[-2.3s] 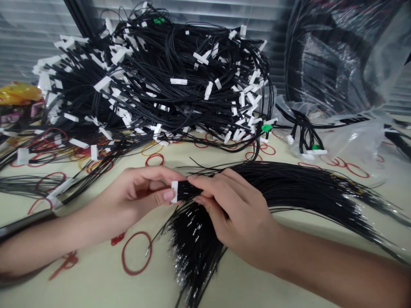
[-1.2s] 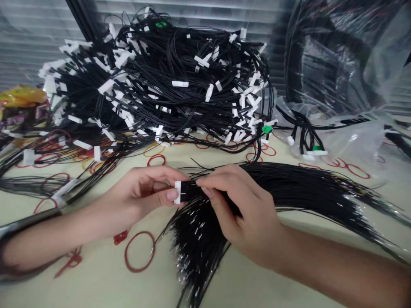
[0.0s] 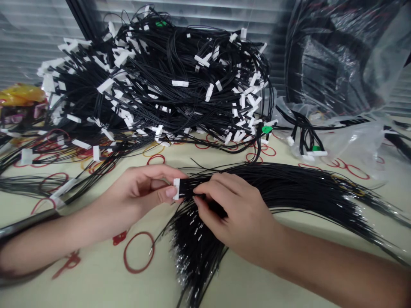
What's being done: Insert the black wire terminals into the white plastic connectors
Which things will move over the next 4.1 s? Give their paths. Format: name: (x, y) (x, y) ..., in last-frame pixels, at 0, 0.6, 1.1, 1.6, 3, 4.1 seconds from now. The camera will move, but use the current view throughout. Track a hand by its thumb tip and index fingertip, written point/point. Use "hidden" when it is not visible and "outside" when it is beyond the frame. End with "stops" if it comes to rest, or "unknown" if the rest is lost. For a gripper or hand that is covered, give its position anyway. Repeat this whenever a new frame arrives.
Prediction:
black wire harness with white connector: (184, 188) (184, 187) (184, 190) (185, 195) (184, 188) (187, 199)
left hand: (178, 192)/(189, 182) (179, 191)/(189, 181) (179, 193)/(190, 182) (180, 200)/(191, 188) (180, 192)/(190, 185) (185, 199)/(193, 191)
right hand: (200, 192)/(194, 197) (205, 190)/(198, 193) (204, 194)/(196, 198) (200, 195)/(194, 205) (207, 192)/(205, 199) (205, 194)/(197, 204)

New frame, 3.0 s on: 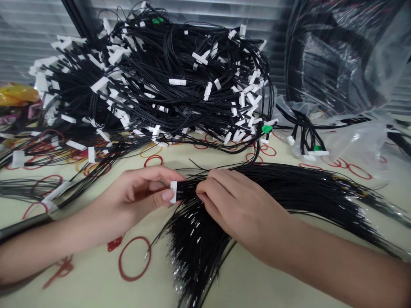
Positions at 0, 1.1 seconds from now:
black wire harness with white connector: (182, 191) (185, 203)
left hand: (177, 195)/(187, 187) (183, 202)/(191, 194)
right hand: (205, 194)/(203, 202) (203, 197)/(195, 207)

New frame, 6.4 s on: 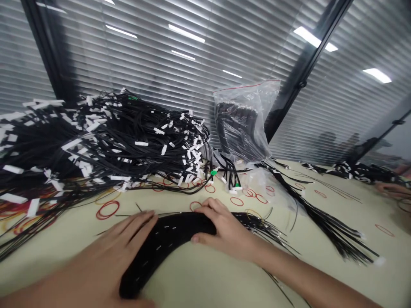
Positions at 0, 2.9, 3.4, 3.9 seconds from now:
bundle of black wires with metal terminals: (187, 225) (182, 232) stops
thin yellow wire: (254, 214) (256, 220) (260, 222) (258, 200)
left hand: (138, 283)/(155, 218) (126, 221)/(128, 234) unknown
right hand: (191, 240)/(191, 211) (251, 216)/(249, 219) (253, 211)/(252, 216) (259, 202)/(264, 211)

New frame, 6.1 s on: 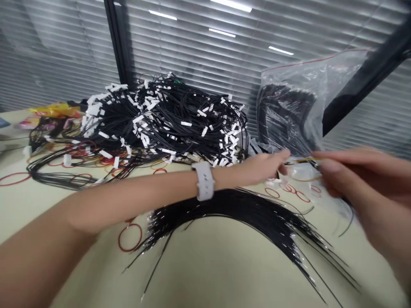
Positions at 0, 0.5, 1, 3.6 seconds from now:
thin yellow wire: (302, 159) (141, 164) (96, 233) hidden
left hand: (287, 150)/(284, 180) (150, 155)/(143, 173) (90, 234)/(87, 248) (114, 190)/(128, 184)
right hand: (320, 167)/(314, 160) (151, 166)/(144, 164) (121, 238)/(124, 247) (136, 146)/(136, 139)

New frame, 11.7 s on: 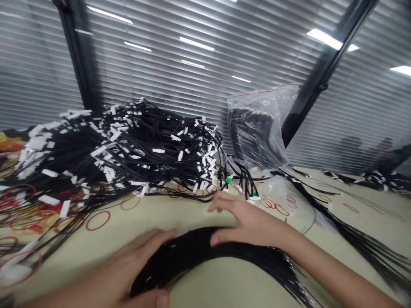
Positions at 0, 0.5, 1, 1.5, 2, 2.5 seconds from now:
black cable with white connector ends: hidden (158, 144) (198, 103) (166, 190) (158, 174) (146, 166)
right hand: (205, 237)/(206, 214) (156, 132)/(155, 147) (212, 72)/(201, 93) (198, 199)/(200, 183) (199, 172)/(199, 177) (187, 166)/(189, 177)

